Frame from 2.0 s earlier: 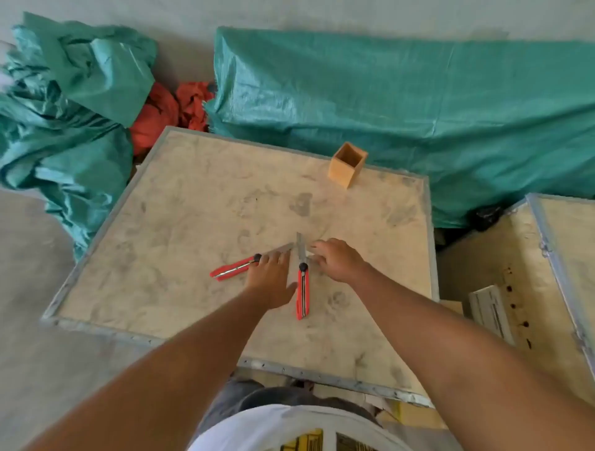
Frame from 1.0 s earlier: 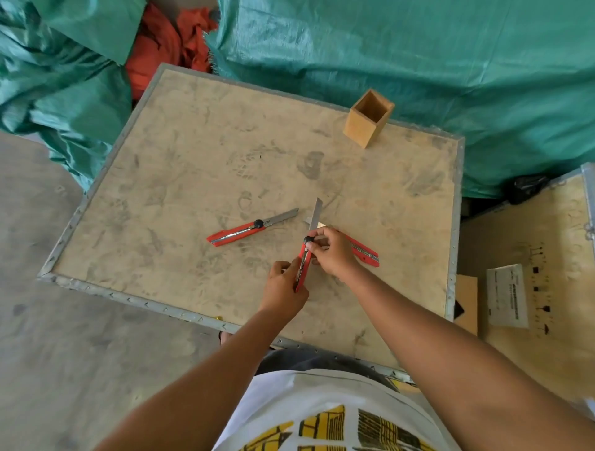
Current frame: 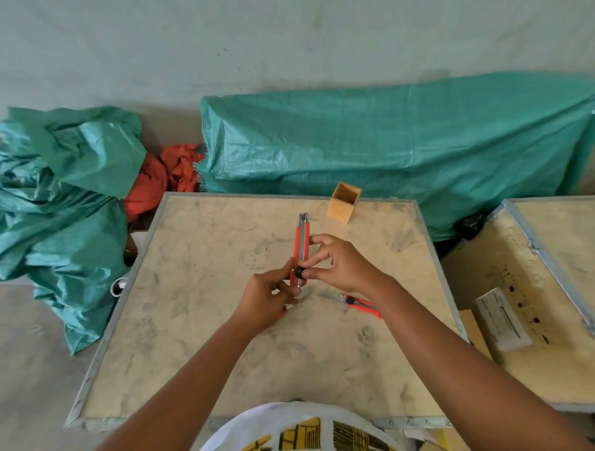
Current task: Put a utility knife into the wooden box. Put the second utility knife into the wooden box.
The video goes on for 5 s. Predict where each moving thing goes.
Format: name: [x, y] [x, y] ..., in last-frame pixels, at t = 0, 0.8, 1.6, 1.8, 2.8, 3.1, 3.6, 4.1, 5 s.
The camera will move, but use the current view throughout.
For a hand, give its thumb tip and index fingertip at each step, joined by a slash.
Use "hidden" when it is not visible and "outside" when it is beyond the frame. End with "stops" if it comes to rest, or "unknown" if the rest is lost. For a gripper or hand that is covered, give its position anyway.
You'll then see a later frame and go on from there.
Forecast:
red utility knife: [301, 249] [291, 241] [362, 184] [366, 172] [352, 188] stops
red utility knife: [271, 317] [271, 317] [271, 317] [271, 317] [271, 317] [271, 317] [276, 315] [275, 320] [323, 234]
left hand: [293, 290]/[295, 260] [281, 285]/[286, 252] [342, 215]/[346, 194] [346, 199]/[345, 178] [344, 200]/[340, 181] [311, 226]/[304, 212] [263, 323]/[264, 309] [258, 335]/[270, 324] [320, 267]/[319, 234]
right hand: [305, 273]/[300, 263] [283, 269]/[285, 251] [365, 191]/[363, 176] [370, 176]/[367, 166] [358, 192]/[356, 182] [329, 230]/[326, 220] [290, 317]/[290, 301] [279, 313]/[279, 306] [329, 237]/[324, 226]

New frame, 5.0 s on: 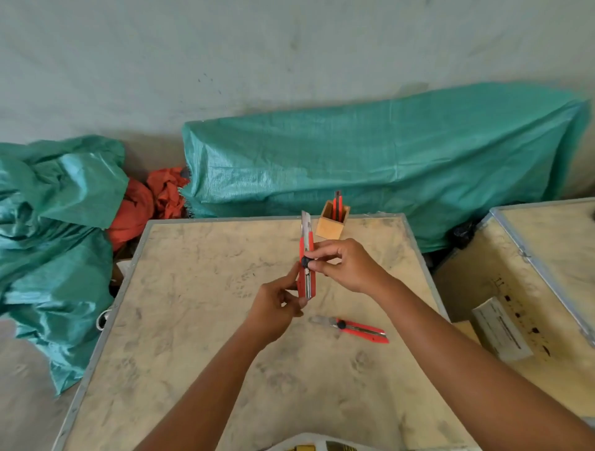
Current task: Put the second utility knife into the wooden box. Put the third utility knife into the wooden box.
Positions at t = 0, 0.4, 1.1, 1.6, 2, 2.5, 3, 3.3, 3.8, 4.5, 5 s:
red utility knife: [307, 261] [309, 245] [317, 235] [340, 222] [350, 192] [337, 206] stops
red utility knife: [355, 328] [355, 328] [355, 328] [355, 328] [355, 328] [355, 328] [355, 328] [355, 328] [357, 331] [348, 321] [325, 294]
left hand: [304, 298]/[301, 263] [310, 287]/[305, 253] [315, 278]/[313, 240] [331, 251]/[340, 218] [340, 215]/[345, 190] [332, 224]/[326, 204] [333, 220]/[326, 204] [335, 240]/[322, 225] [365, 347]/[341, 337] [352, 351]/[346, 323] [327, 326]/[333, 295]
right hand: [311, 266]/[306, 254] [318, 273]/[307, 260] [317, 266]/[319, 247] [351, 221]/[348, 209] [358, 189]/[355, 177] [345, 203]/[340, 196] [352, 210]/[346, 203] [360, 249]/[351, 242] [352, 320]/[339, 318] [349, 312]/[346, 305] [334, 306]/[326, 297]

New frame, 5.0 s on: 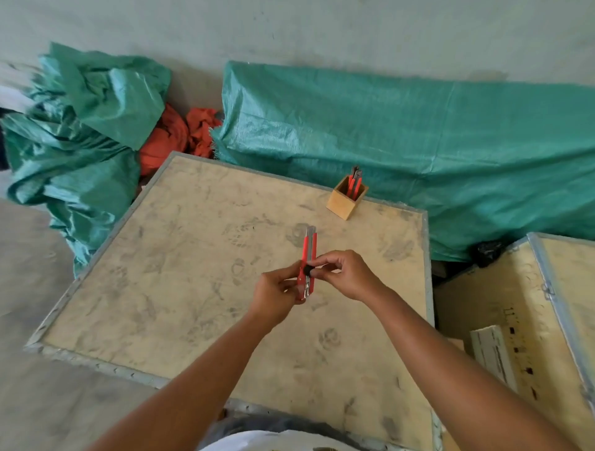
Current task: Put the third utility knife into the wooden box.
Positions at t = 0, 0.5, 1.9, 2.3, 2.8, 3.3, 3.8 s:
red utility knife: [308, 261] [296, 229] [324, 224] [350, 195] [365, 172] [359, 183] [360, 187]
left hand: [299, 291]/[312, 263] [284, 261]/[292, 234] [302, 249]/[319, 225] [328, 216]/[343, 196] [348, 192]/[344, 170] [345, 197]/[350, 179] [344, 197]/[343, 178]
right hand: [312, 274]/[307, 264] [292, 252]/[290, 241] [330, 225]/[331, 208] [353, 197]/[355, 179] [368, 174]/[369, 163] [362, 187]/[362, 178] [358, 194]/[361, 181]

